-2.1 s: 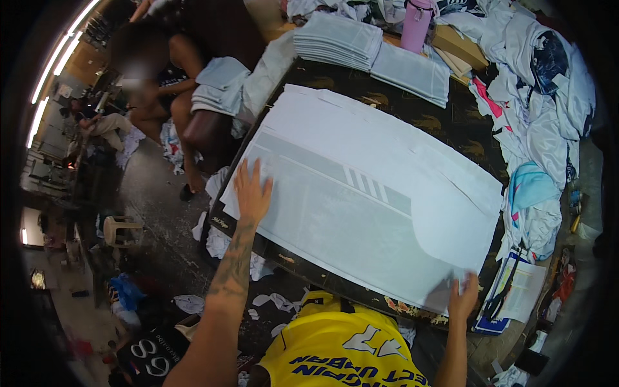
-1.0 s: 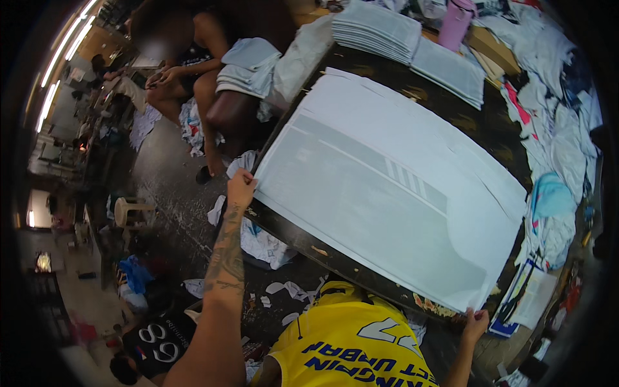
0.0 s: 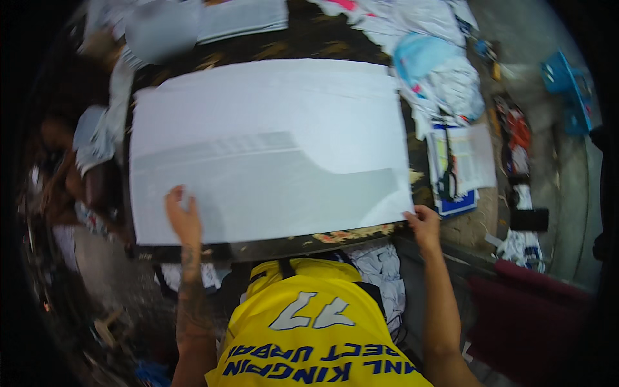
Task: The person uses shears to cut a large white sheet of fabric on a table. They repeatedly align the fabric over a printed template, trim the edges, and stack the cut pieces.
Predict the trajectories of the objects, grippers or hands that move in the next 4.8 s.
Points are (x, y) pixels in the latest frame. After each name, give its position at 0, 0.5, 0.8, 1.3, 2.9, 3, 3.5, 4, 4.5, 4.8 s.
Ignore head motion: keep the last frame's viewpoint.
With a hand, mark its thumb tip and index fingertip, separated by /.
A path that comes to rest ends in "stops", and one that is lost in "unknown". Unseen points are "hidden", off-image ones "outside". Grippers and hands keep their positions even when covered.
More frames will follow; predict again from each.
white fabric with gray printed jersey panel: (271, 160) (332, 152) (336, 153) (331, 154) (277, 161) (271, 161) (242, 165) (222, 169) (223, 166) (233, 157)
left hand: (192, 200)/(182, 189) (378, 110)/(380, 109) (386, 111)/(387, 111) (369, 132)/(373, 130) (238, 234)/(225, 215) (223, 228)/(205, 210) (148, 243)/(147, 245) (146, 245)/(142, 250) (148, 229)/(138, 223) (144, 143)/(138, 137)
right hand: (404, 213)/(408, 211) (403, 228)/(407, 229) (397, 223)/(404, 229) (392, 238)/(393, 237) (395, 215)/(403, 212) (401, 217)/(409, 218) (359, 198)/(363, 193) (351, 219)/(354, 231) (356, 219)/(359, 235) (395, 212)/(404, 224)

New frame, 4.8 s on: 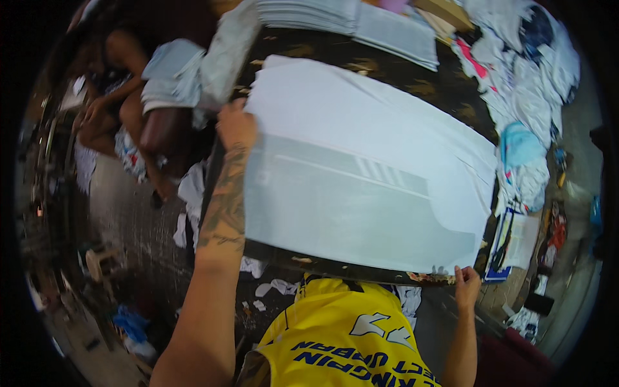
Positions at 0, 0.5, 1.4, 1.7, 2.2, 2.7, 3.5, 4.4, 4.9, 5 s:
white fabric with gray printed jersey panel: (360, 174) (421, 204) (437, 211) (436, 213) (432, 207) (432, 208) (436, 210) (433, 208) (422, 212) (423, 214)
large black shears: (504, 244) (504, 244) (436, 304) (445, 290) (437, 290) (432, 277) (467, 287) (490, 271) (484, 238) (484, 237)
left hand: (249, 110)/(244, 101) (424, 270)/(429, 262) (440, 269)/(442, 266) (437, 269)/(441, 266) (433, 261)/(437, 261) (431, 260)/(438, 262) (444, 260)/(456, 257) (452, 266)/(463, 256) (456, 272)/(460, 256) (457, 272)/(460, 256)
right hand: (459, 267)/(460, 278) (489, 264)/(498, 260) (411, 329)/(411, 324) (420, 313)/(416, 309) (410, 306)/(402, 313) (404, 282)/(393, 294) (448, 311)/(447, 317) (481, 296)/(482, 305) (498, 258)/(501, 244) (498, 258)/(502, 244)

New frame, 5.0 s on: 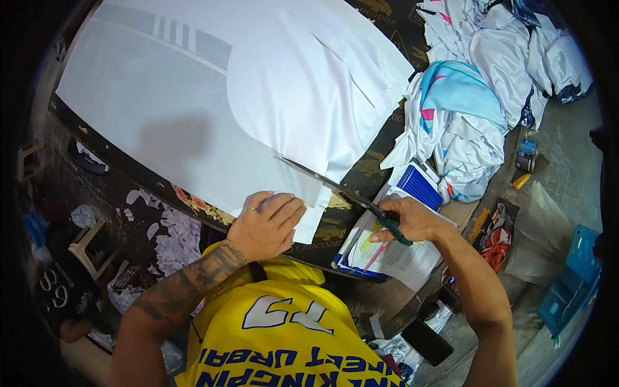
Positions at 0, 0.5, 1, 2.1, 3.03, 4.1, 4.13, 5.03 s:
white fabric with gray printed jersey panel: (227, 104) (223, 107) (219, 102) (191, 100) (180, 77) (173, 86) (173, 86) (167, 88)
large black shears: (348, 193) (331, 182) (310, 188) (229, 129) (260, 61) (169, 19) (166, 17) (278, 117)
left hand: (290, 233)/(300, 208) (293, 233)/(303, 208) (293, 239)/(304, 214) (184, 219)/(202, 214) (210, 118)/(222, 88) (218, 131)/(233, 98) (218, 130)/(232, 97) outside
right hand: (370, 242)/(388, 225) (349, 231)/(377, 216) (314, 241)/(346, 229) (183, 166)/(209, 192) (265, 98)/(311, 94) (163, 39)/(206, 22) (159, 36)/(201, 18) (231, 153)/(242, 189)

